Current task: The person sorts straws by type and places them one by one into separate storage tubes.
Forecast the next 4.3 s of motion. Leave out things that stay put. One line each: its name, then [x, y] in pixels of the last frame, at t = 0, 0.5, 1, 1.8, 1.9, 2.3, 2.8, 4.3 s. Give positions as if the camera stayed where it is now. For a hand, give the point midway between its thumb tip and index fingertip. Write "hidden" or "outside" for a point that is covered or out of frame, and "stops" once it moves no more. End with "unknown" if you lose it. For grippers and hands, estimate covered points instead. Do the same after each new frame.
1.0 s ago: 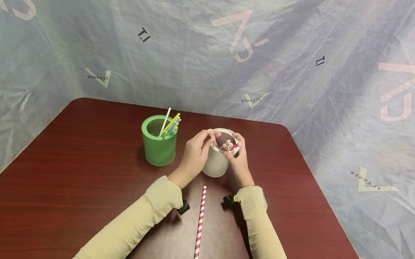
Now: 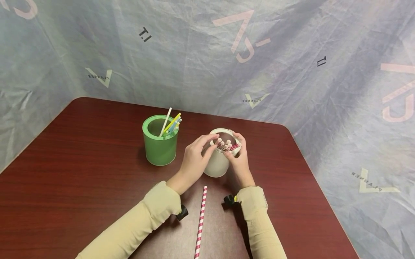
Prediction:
left hand: [218, 141] [210, 150] [206, 162] [208, 185] [208, 186] [207, 195] [204, 207] [205, 211]

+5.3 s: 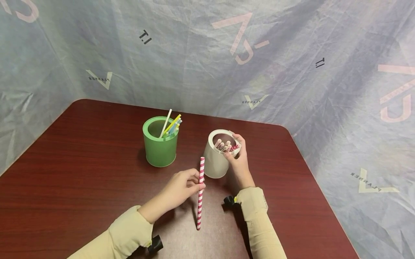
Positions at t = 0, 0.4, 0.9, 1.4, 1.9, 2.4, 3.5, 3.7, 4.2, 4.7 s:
red and white striped straw: [200, 195] [201, 188] [198, 165] [198, 150] [198, 142] [203, 141] [217, 141] [216, 141] [216, 143] [216, 145]
left hand: [204, 186] [205, 181] [201, 163] [201, 151] [202, 141] [205, 141] [219, 140] [218, 140] [218, 141] [211, 145]

